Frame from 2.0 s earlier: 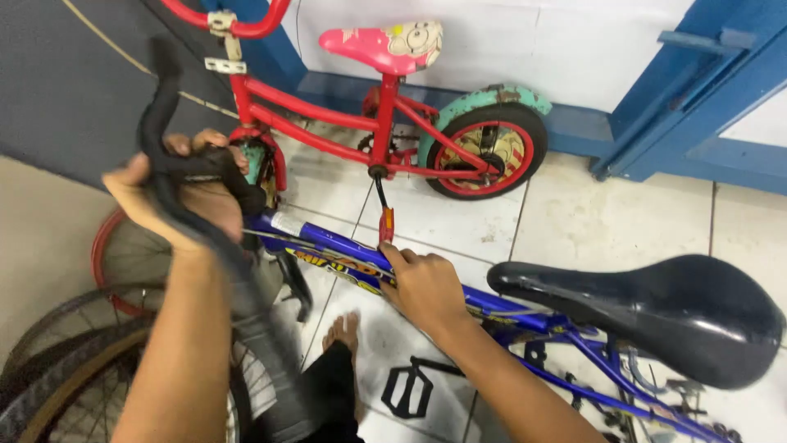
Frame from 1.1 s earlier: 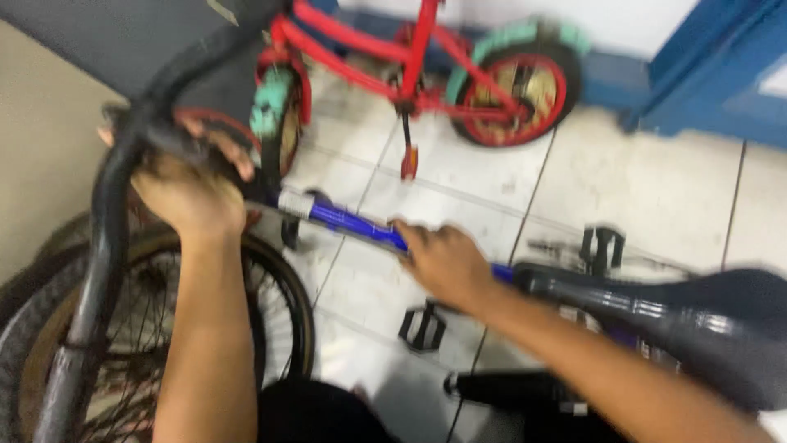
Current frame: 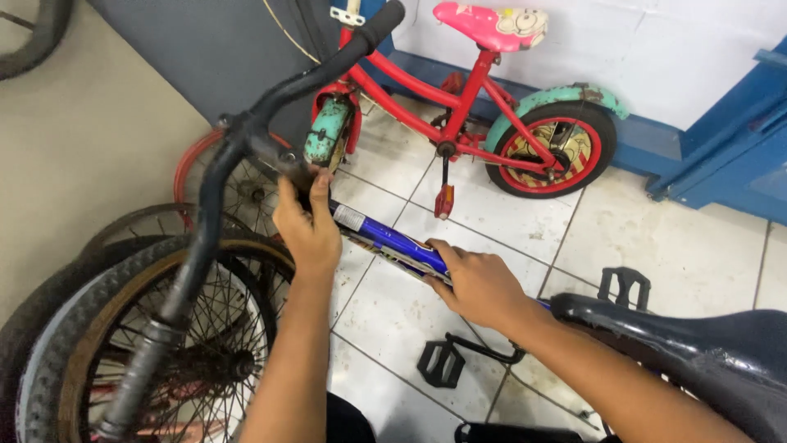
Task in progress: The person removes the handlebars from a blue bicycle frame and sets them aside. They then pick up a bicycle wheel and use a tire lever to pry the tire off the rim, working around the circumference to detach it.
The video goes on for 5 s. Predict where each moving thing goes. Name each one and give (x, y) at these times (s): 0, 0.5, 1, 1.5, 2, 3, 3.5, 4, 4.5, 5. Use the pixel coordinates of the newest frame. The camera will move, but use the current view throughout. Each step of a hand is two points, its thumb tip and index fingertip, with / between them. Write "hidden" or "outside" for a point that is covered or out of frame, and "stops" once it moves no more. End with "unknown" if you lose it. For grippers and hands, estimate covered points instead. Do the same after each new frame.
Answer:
blue bicycle frame with handlebars and saddle: (449, 271) (447, 265) (449, 263) (465, 270) (498, 286) (507, 290) (521, 288) (552, 308) (528, 316) (546, 306)
left hand: (319, 175)/(319, 173) (332, 154)/(322, 161) (330, 155)/(335, 165) (330, 166)/(323, 156) (336, 155)/(332, 169) (315, 176)/(277, 183) (333, 177)/(294, 183) (366, 181)/(332, 185) (256, 215)/(313, 182) (343, 224)/(318, 148)
right hand: (432, 279)/(429, 244) (434, 268)/(433, 232) (433, 268)/(433, 232) (466, 288)/(467, 245) (503, 309)/(508, 275) (525, 317)/(522, 280) (547, 314)/(539, 273) (457, 311)/(457, 258) (404, 268)/(399, 223) (425, 252)/(416, 210)

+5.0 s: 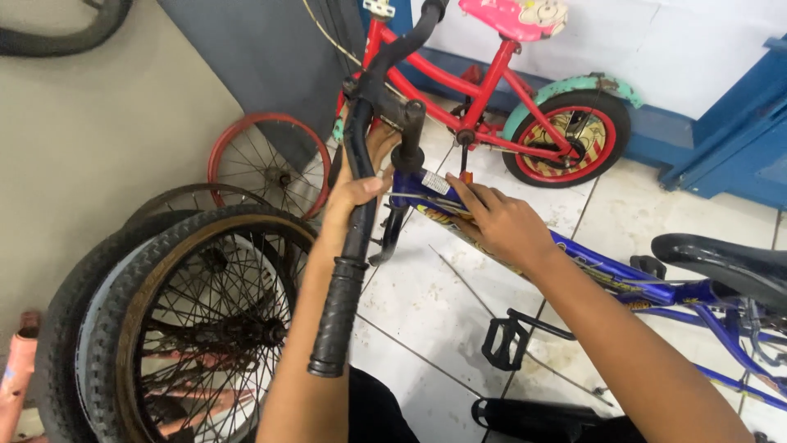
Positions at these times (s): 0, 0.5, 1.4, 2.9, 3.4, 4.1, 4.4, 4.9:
blue bicycle frame with handlebars and saddle: (572, 265) (544, 257) (563, 236) (553, 228) (548, 237) (549, 217) (548, 227) (537, 239)
left hand: (385, 185)/(363, 117) (381, 183)/(380, 113) (365, 159)/(362, 90) (359, 171)/(332, 87) (373, 178)/(325, 98) (384, 159)/(348, 102) (366, 136)/(341, 108) (229, 248)/(195, 230)
right hand: (455, 220)/(450, 178) (411, 226)/(430, 168) (400, 204)/(432, 180) (406, 188)/(407, 153) (368, 195)/(397, 136) (403, 128)/(388, 148) (397, 129)/(393, 173) (404, 127)/(404, 173)

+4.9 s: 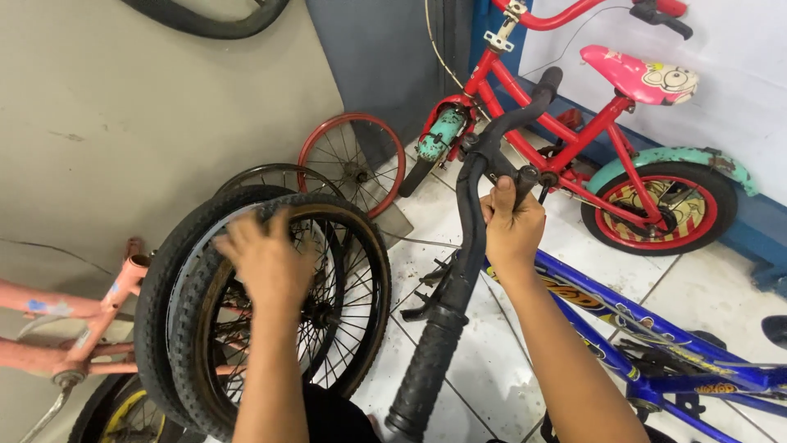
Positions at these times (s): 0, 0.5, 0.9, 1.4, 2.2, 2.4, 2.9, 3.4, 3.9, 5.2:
blue bicycle frame with handlebars and saddle: (609, 317) (603, 316) (597, 308) (616, 308) (642, 308) (639, 310) (640, 322) (658, 335) (636, 327) (656, 341)
left hand: (309, 237)/(286, 215) (244, 269)/(206, 237) (277, 252)/(251, 226) (481, 265)/(476, 211) (483, 232)/(446, 216) (476, 240)/(460, 216) (478, 240)/(462, 223) (494, 255)/(459, 222) (468, 274)/(462, 235) (490, 263)/(487, 219)
right hand: (501, 174)/(486, 214) (510, 181)/(496, 215) (510, 191)/(501, 223) (495, 189)/(484, 213) (506, 252)/(534, 213) (511, 256)/(530, 216) (507, 263)/(536, 227) (505, 268)/(531, 232) (513, 267)/(539, 247) (531, 258)/(560, 227)

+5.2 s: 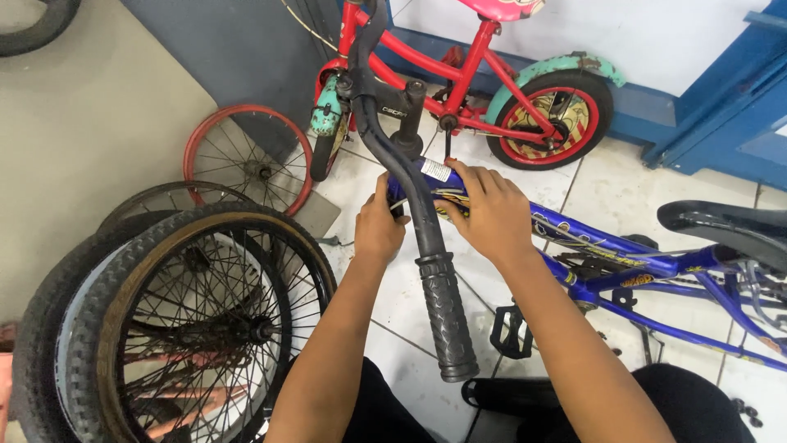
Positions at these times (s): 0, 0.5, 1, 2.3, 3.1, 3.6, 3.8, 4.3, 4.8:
blue bicycle frame with handlebars and saddle: (566, 240) (563, 238) (560, 247) (557, 239) (532, 236) (503, 241) (503, 242) (524, 242) (525, 249)
left hand: (407, 219)/(391, 176) (405, 221)/(361, 169) (411, 216)/(394, 188) (415, 213)/(401, 215) (404, 209)/(386, 206) (379, 211)/(367, 200) (377, 211)/(377, 202) (401, 211)/(399, 212) (399, 211)/(400, 196)
right hand: (439, 201)/(454, 161) (430, 206)/(448, 157) (426, 214)/(450, 174) (434, 218)/(438, 187) (465, 336)/(480, 324) (453, 327)/(461, 313) (453, 328)/(457, 309) (472, 325)/(474, 299) (475, 323)/(478, 296)

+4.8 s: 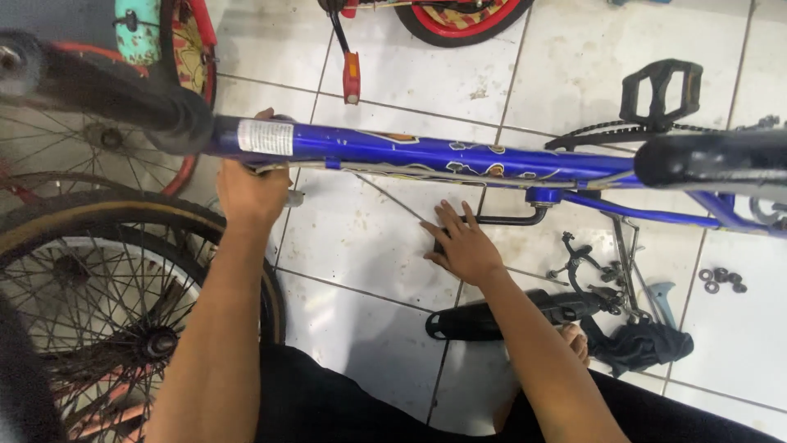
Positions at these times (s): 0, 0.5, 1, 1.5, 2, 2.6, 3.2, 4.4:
blue bicycle frame with handlebars and saddle: (461, 160) (455, 146) (446, 97) (430, 89) (432, 87) (441, 126) (440, 148) (487, 137)
left hand: (271, 153)/(267, 130) (288, 134)/(285, 103) (261, 118)/(262, 135) (248, 128)/(256, 143) (248, 134)/(246, 143) (290, 152)/(294, 174) (280, 162)/(272, 164) (254, 46)/(197, 19)
right hand: (422, 260)/(423, 225) (434, 262)/(438, 226) (449, 277)/(438, 233) (455, 281)/(443, 240) (454, 260)/(443, 221) (461, 172)/(470, 148) (475, 164)/(489, 142) (422, 141)/(437, 48)

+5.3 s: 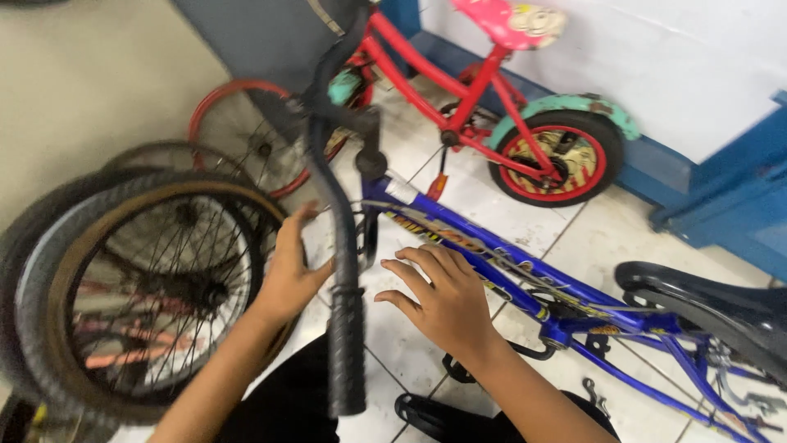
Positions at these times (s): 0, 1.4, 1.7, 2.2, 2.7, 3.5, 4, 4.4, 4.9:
wheel with knobby tan-wall tire: (160, 295) (179, 292) (180, 292) (186, 287) (196, 289) (220, 294) (233, 301) (265, 309) (263, 300)
wheel with smooth black tire and silver rim: (92, 277) (92, 277) (92, 277) (92, 277) (92, 277) (123, 281) (162, 295) (130, 304) (145, 328)
left hand: (346, 254)/(315, 203) (21, 341)/(35, 339) (26, 331)/outside (46, 326)/outside (40, 338)/(9, 331) (14, 310)/outside (62, 347)/(75, 306) (28, 351)/(30, 338) (51, 353)/(47, 347)
right hand: (374, 290)/(382, 261) (139, 307)/(139, 279) (153, 314)/(144, 288) (45, 302)/(99, 264) (21, 286)/(108, 274) (89, 276)/(118, 274) (85, 298)/(148, 262) (170, 303)/(204, 271) (167, 291)/(192, 263)

